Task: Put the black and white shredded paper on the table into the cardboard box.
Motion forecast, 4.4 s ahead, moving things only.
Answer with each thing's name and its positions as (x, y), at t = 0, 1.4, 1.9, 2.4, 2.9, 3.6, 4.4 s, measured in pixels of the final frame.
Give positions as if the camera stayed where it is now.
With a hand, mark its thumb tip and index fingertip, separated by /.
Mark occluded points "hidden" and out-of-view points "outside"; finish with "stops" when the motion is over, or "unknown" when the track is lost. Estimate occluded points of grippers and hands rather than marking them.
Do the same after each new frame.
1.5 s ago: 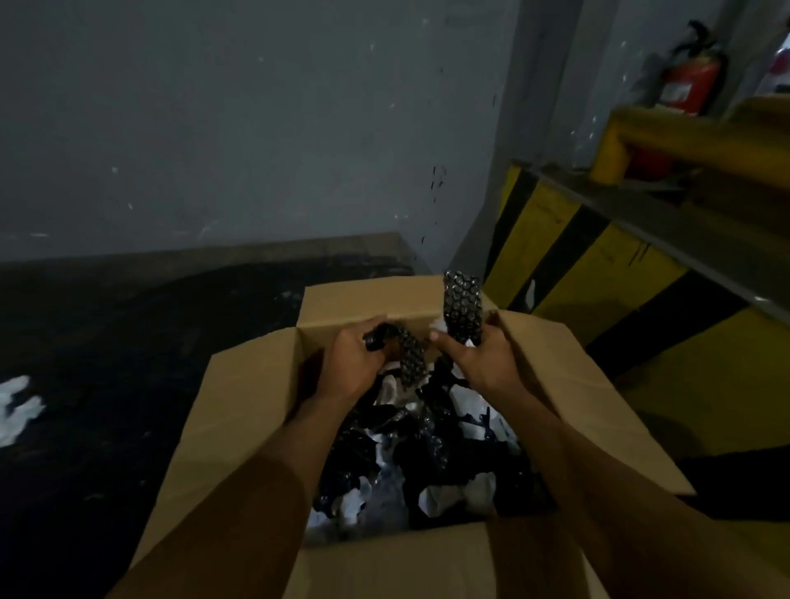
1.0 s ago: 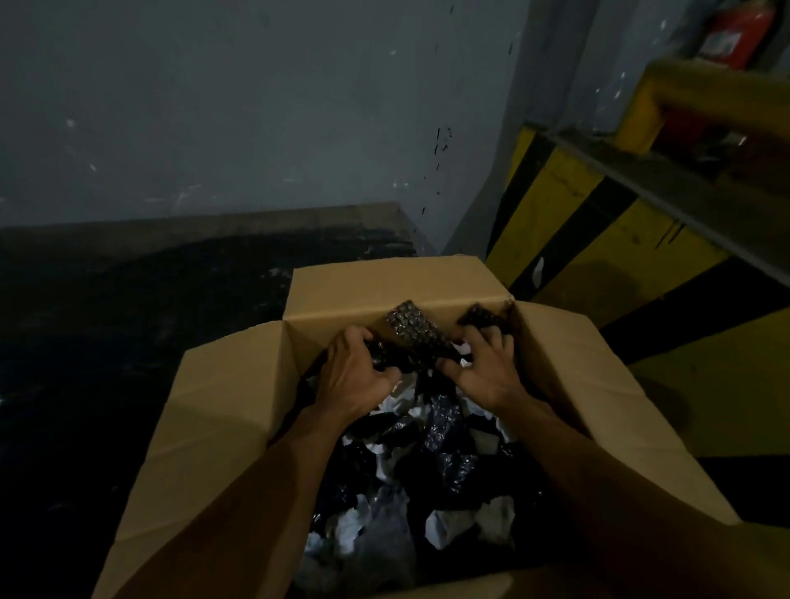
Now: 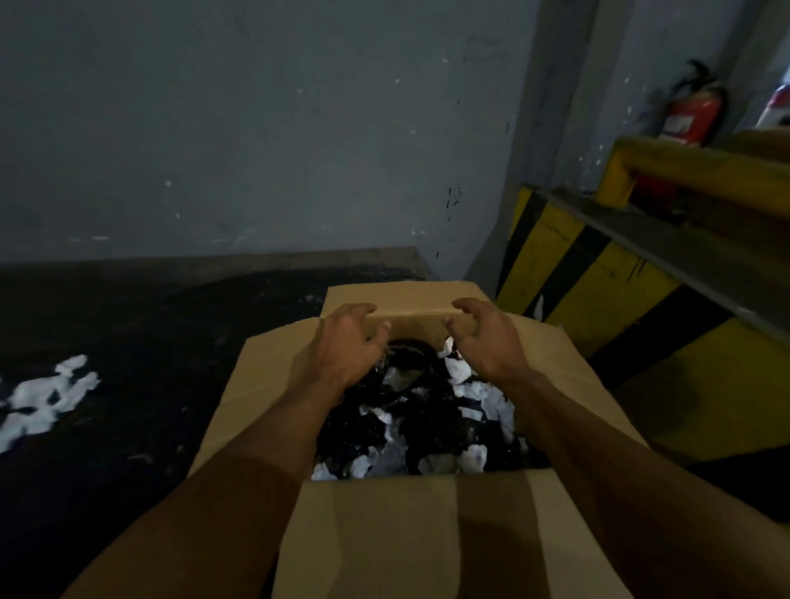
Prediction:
bunch of black and white shredded paper: (47, 398) (47, 398) (47, 398) (62, 408) (69, 415) (82, 433) (91, 430)
left hand: (387, 321)/(373, 305) outside outside outside outside outside outside
right hand: (447, 314)/(452, 303) outside outside outside outside outside (5, 433)/(17, 424)

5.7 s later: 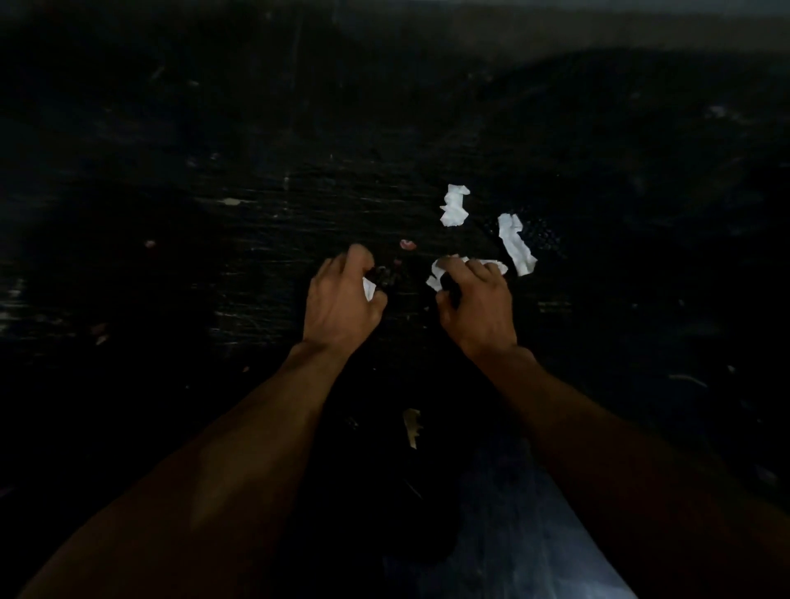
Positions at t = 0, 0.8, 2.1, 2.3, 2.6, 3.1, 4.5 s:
bunch of black and white shredded paper: (367, 285) (463, 215) (403, 297) (399, 313) (415, 390) (418, 337) hidden
bunch of black and white shredded paper: (459, 272) (516, 232) (516, 311) (536, 319) (548, 365) (503, 312) hidden
left hand: (379, 290)/(368, 269) (476, 230)/(456, 223) (451, 305)/(419, 260) (455, 333)/(416, 273) (483, 423)/(431, 336) (463, 348)/(424, 293) unknown
right hand: (444, 294)/(440, 273) (501, 242)/(507, 240) (488, 300)/(517, 257) (505, 331)/(540, 267) (523, 393)/(570, 314) (484, 327)/(515, 277) unknown

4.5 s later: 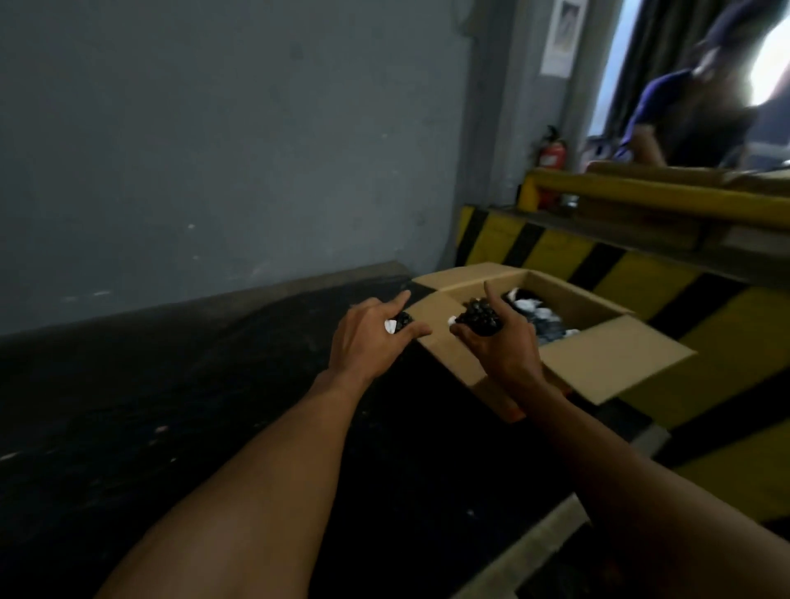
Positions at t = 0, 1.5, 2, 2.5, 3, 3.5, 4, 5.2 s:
bunch of black and white shredded paper: (397, 324) (517, 281) (532, 303) (541, 297) (526, 299) hidden hidden hidden
bunch of black and white shredded paper: (476, 317) (558, 277) (556, 289) (560, 288) (541, 293) hidden hidden hidden
left hand: (428, 324)/(405, 288) (532, 275)/(513, 272) (546, 306)/(526, 297) (533, 284)/(529, 273) (560, 316)/(528, 288) (526, 338)/(485, 310) (505, 355)/(470, 338) (512, 345)/(474, 313)
right hand: (450, 325)/(488, 283) (548, 276)/(551, 278) (556, 294)/(553, 294) (562, 266)/(552, 274) (547, 292)/(537, 282) (522, 315)/(510, 299) (513, 346)/(501, 333) (500, 323)/(489, 310)

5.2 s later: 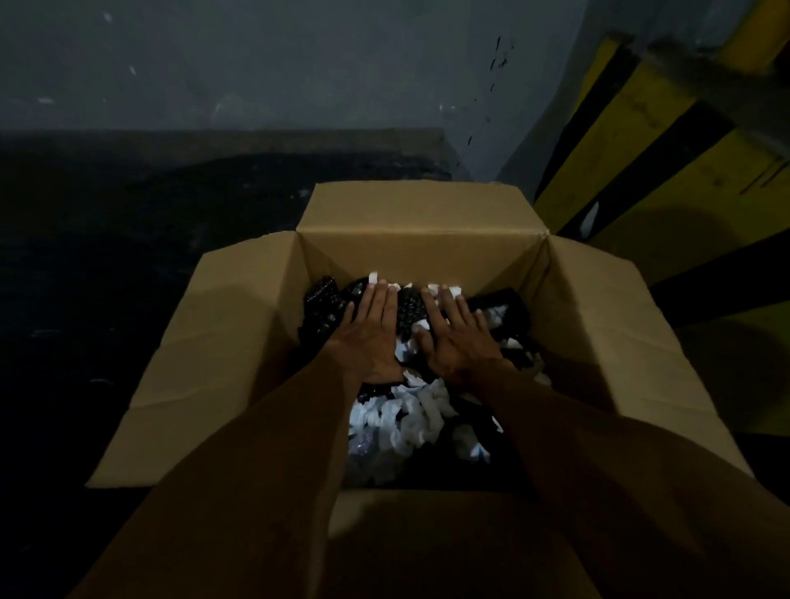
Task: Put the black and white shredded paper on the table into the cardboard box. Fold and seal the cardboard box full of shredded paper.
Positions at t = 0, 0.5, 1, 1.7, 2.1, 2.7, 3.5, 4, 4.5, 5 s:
left hand: (421, 372)/(391, 285) (415, 352)/(396, 279) (430, 441)/(395, 313) (397, 427)/(389, 336) (398, 447)/(375, 322) (376, 425)/(357, 336) (392, 420)/(388, 314) (414, 399)/(383, 285) (426, 413)/(401, 383) (472, 589)/(441, 482)
right hand: (417, 325)/(426, 289) (419, 319)/(431, 280) (434, 423)/(462, 314) (439, 444)/(447, 342) (471, 425)/(473, 323) (479, 396)/(489, 334) (433, 379)/(419, 309) (442, 376)/(457, 276) (529, 395)/(536, 375) outside/(601, 542)

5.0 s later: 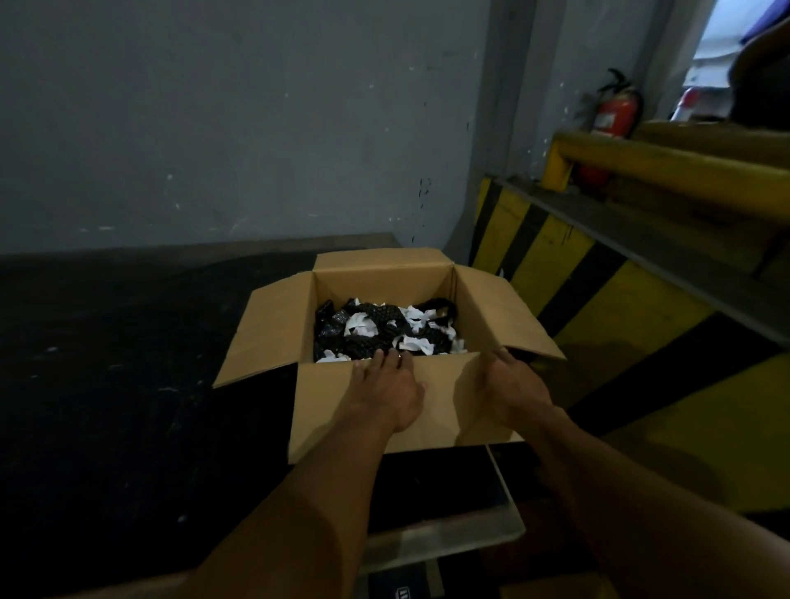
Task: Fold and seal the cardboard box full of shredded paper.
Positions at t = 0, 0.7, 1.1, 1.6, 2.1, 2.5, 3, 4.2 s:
left hand: (421, 377)/(404, 347) (437, 385)/(422, 345) (403, 387)/(413, 347) (313, 356)/(268, 375) (362, 367)/(341, 352) (345, 347)/(336, 356) (344, 299)/(345, 299) (335, 284)/(302, 259)
right hand: (483, 376)/(480, 365) (528, 329)/(535, 345) (455, 328)/(453, 319) (426, 351)/(433, 344) (426, 354)/(431, 348) (427, 343)/(428, 347) (425, 292)/(428, 297) (428, 243)/(436, 240)

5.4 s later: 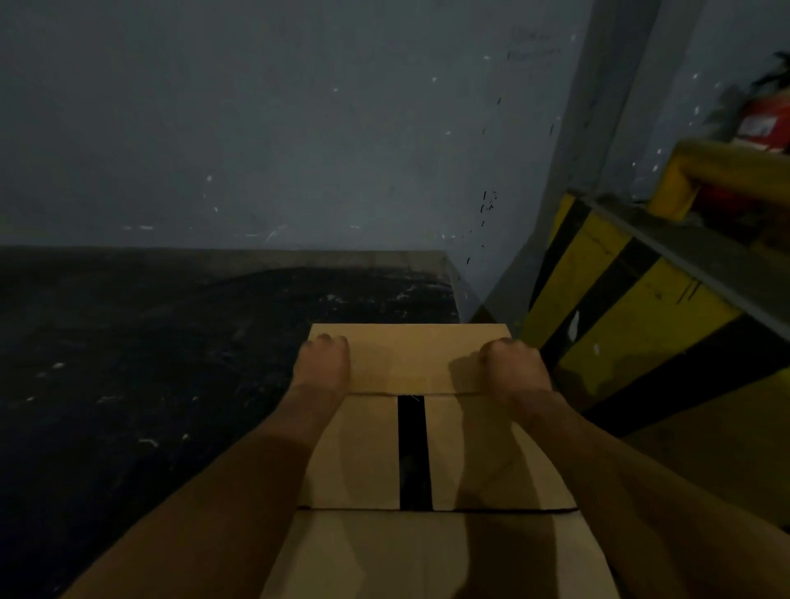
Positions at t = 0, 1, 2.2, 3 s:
brown cardboard box: (420, 457) (412, 462) outside (417, 460)
left hand: (342, 355)/(341, 349) (394, 415)/(378, 376) (328, 588)/(345, 511) (385, 385)/(373, 341)
right hand: (494, 358)/(486, 362) (464, 409)/(474, 377) (493, 592)/(478, 517) (440, 383)/(453, 340)

